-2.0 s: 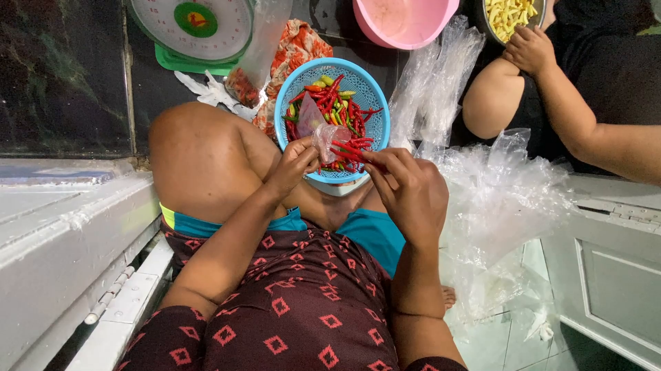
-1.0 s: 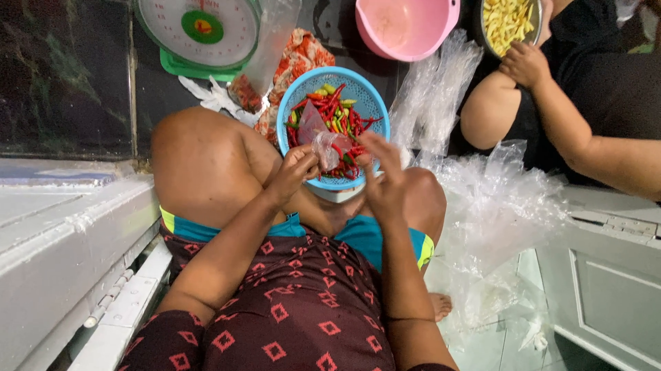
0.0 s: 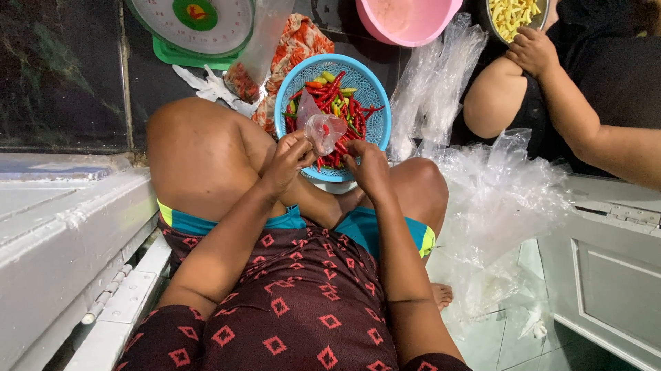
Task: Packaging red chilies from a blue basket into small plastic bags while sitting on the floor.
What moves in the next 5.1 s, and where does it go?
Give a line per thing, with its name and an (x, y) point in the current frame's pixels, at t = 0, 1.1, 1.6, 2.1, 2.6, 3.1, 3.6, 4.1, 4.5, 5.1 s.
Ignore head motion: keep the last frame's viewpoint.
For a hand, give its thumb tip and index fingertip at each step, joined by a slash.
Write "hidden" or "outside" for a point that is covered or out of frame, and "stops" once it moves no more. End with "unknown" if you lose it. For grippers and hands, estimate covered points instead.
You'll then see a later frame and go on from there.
thin red chili: hidden hidden (371, 131) (337, 141) (327, 133) hidden hidden hidden hidden hidden
bunch of orange and green chilies: hidden hidden hidden hidden hidden hidden hidden (324, 91) (388, 108) (350, 137)
left hand: (314, 145)/(323, 144) (311, 144)/(321, 146) (313, 145)/(321, 151) (314, 146)/(327, 144) (315, 144)/(329, 142) (312, 147)/(321, 152) (321, 149)/(328, 156) stops
right hand: (344, 158)/(345, 148) (344, 115)/(340, 109) (373, 139)/(374, 127) (351, 149)/(341, 143) (333, 142)/(328, 139) (344, 87)/(339, 78) (313, 91)/(317, 81) (320, 101)/(319, 91) (394, 107)/(397, 103) (345, 149)/(353, 138)

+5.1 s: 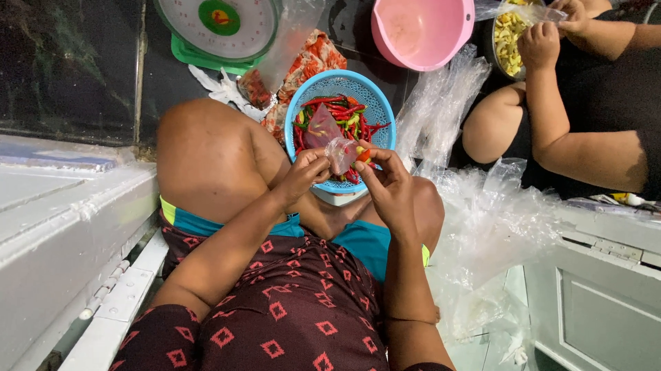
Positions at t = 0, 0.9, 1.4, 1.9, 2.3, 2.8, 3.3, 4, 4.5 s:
bunch of orange and green chilies: (362, 154) (354, 151) (346, 157) hidden hidden hidden hidden hidden hidden
thin red chili: hidden hidden hidden hidden hidden hidden (377, 151) (363, 157) hidden
right hand: (357, 164)/(365, 155) (356, 157)/(359, 148) (346, 166)/(346, 151) (377, 120)/(373, 109) (339, 114)/(345, 101) (346, 135)/(348, 128) (380, 152)/(377, 142) (377, 166)/(378, 160) (348, 161)/(347, 150)

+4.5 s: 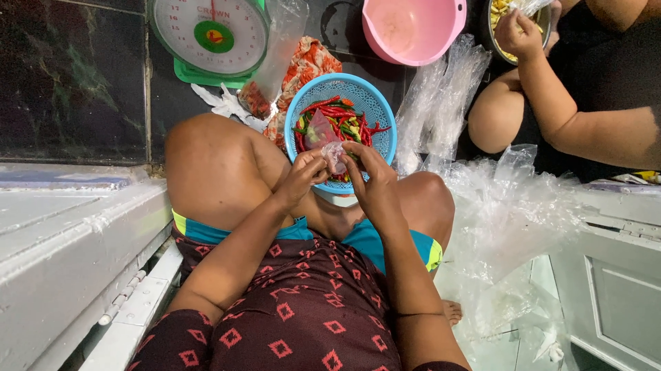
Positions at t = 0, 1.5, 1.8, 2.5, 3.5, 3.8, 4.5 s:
long green chili: hidden hidden hidden hidden (370, 160) (350, 170) hidden
right hand: (342, 158)/(341, 147) (366, 150)/(361, 144) (350, 175)/(352, 163) (354, 145)/(353, 134) (380, 169)/(383, 158) (354, 177)/(355, 167) (335, 163)/(335, 158)

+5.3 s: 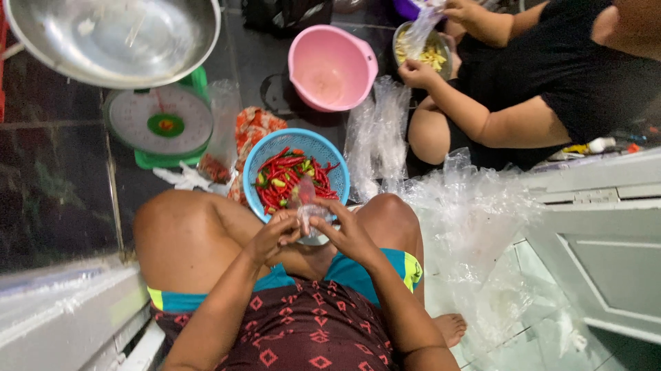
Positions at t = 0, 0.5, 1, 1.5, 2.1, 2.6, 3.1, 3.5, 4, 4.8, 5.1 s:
small clear plastic bag: (308, 209) (319, 231) (319, 233) (322, 228) (322, 228) (321, 225) (322, 223) (326, 234) (324, 239) (330, 235) (325, 244)
left hand: (301, 224)/(308, 225) (302, 233)/(311, 233) (307, 238)/(321, 232) (312, 233)/(322, 224) (315, 238)/(324, 223) (319, 226)/(321, 220) (312, 240)/(326, 197) (319, 233)/(336, 224) (320, 252)/(336, 252) (317, 246)/(320, 249) (318, 246)/(321, 251)
right hand: (310, 222)/(311, 200) (332, 227)/(325, 213) (325, 253)/(318, 226) (328, 232)/(329, 206) (344, 232)/(328, 224) (324, 253)/(316, 222) (334, 224)/(329, 220) (337, 230)/(331, 223) (331, 228)/(328, 230) (382, 211)/(381, 198) (341, 247)/(326, 219)

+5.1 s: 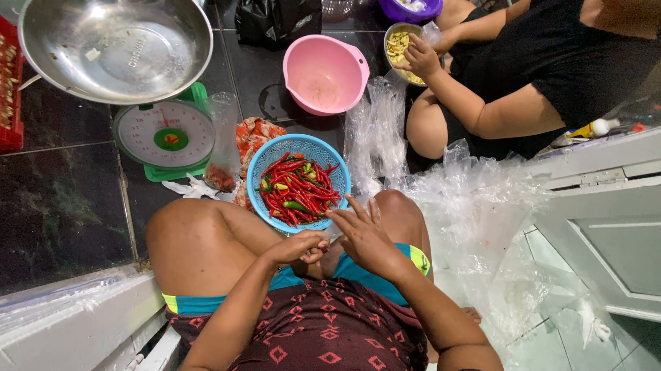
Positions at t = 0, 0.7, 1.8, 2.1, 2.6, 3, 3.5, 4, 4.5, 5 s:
small clear plastic bag: (328, 239) (333, 247) (324, 239) (325, 224) (382, 294) (353, 264) (342, 253) (332, 244) (334, 234) (332, 222)
left hand: (322, 243)/(326, 247) (324, 243)/(337, 247) (332, 238)/(339, 240) (339, 244)/(347, 245) (370, 294)/(372, 310) (334, 261)/(348, 267) (337, 257)/(344, 268) (327, 235)/(334, 249) (323, 246)/(344, 241) (323, 246)/(342, 233)
right hand: (344, 241)/(327, 214) (370, 227)/(360, 252) (321, 248)/(314, 254) (326, 246)/(321, 249) (371, 272)/(358, 263) (365, 247)/(356, 243) (360, 245)/(352, 239) (329, 254)/(326, 242) (341, 237)/(342, 237) (341, 230)/(335, 226)

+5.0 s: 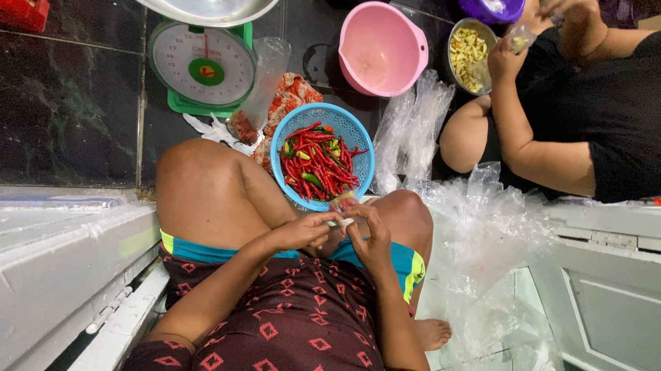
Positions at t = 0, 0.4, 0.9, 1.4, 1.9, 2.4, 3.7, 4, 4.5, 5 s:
small clear plastic bag: (344, 209) (332, 223) (333, 223) (322, 211) (322, 210) (325, 206) (316, 204) (314, 203) (377, 168) (365, 75)
left hand: (328, 229)/(349, 222) (326, 233)/(340, 241) (326, 230)/(326, 243) (319, 221)/(319, 230) (321, 220)/(320, 231) (321, 216)/(316, 224) (309, 213)/(307, 219) (307, 203)/(304, 211) (303, 206)/(321, 193) (299, 201)/(315, 198)
right hand: (352, 221)/(348, 215) (342, 235)/(340, 235) (336, 231)/(346, 233) (326, 225)/(326, 216) (324, 223)/(327, 223) (322, 221)/(326, 218) (311, 229)/(309, 233) (310, 224)/(314, 223) (416, 159)/(408, 171) (366, 80)/(373, 77)

